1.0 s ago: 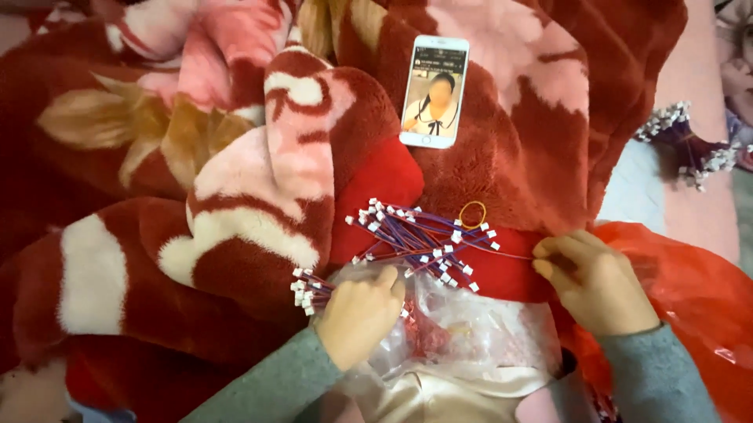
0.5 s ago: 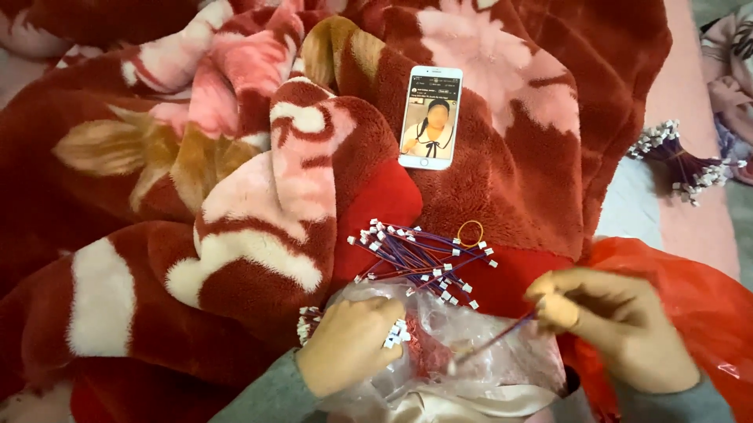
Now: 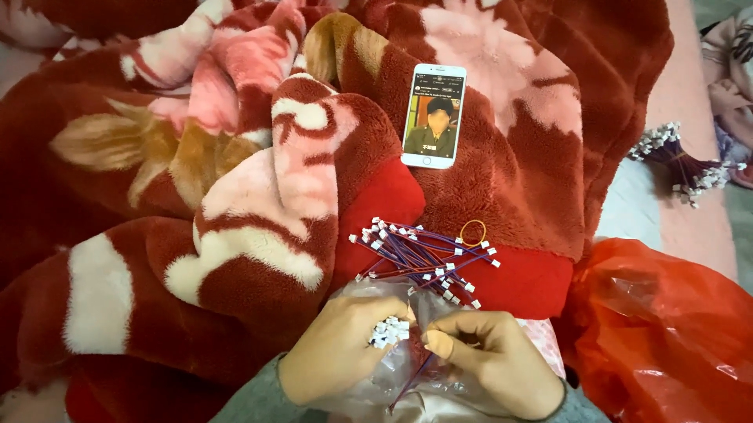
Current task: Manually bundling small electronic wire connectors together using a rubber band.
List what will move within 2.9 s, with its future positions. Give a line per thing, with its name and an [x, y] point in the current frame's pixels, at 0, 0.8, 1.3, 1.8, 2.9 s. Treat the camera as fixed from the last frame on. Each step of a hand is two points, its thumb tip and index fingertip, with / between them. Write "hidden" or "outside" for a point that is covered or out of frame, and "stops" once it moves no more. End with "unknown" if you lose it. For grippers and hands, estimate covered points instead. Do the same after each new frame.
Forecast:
bundle of wires with white connectors: [376, 330] [392, 335] [383, 334] [374, 332] [393, 338]
single red and purple connector wire: [413, 376] [431, 338] hidden hidden hidden
left hand: [392, 343]/[413, 323] [428, 323]/[435, 307] [404, 310]/[403, 290] [423, 338]/[424, 314] [413, 331]/[437, 310]
right hand: [426, 338]/[427, 355] [441, 315]/[433, 326] unknown

